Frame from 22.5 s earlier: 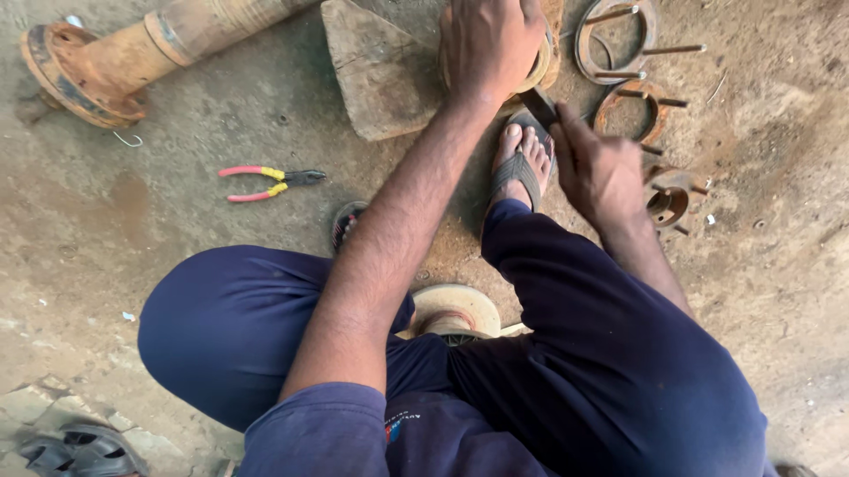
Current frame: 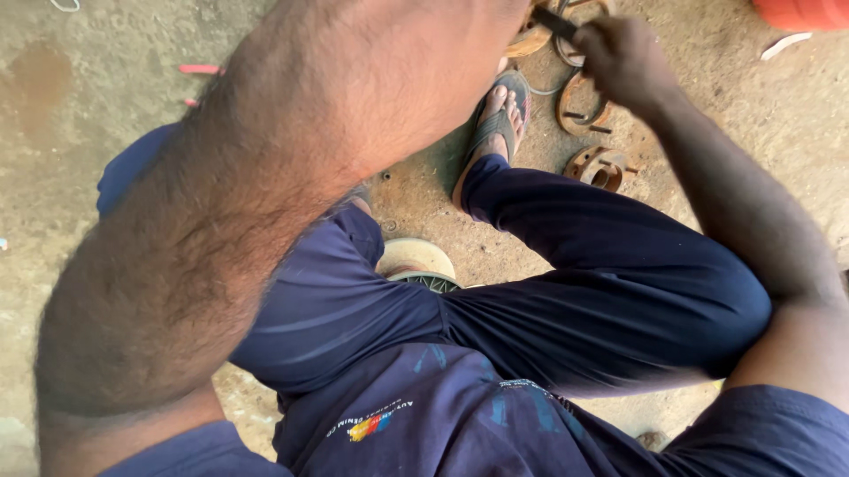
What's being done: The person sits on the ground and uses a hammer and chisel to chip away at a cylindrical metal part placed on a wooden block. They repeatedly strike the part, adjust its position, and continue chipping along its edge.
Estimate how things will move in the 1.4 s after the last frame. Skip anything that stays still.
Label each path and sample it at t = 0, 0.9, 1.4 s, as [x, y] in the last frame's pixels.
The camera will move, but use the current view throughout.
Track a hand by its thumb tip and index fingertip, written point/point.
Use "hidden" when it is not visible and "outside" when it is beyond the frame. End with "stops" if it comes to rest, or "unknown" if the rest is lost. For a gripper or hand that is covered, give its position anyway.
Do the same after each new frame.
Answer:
flat metal chisel bar: [558, 25] [565, 28] outside
right hand: [589, 34]/[584, 52] [574, 55]/[592, 64] [613, 16]/[622, 20]

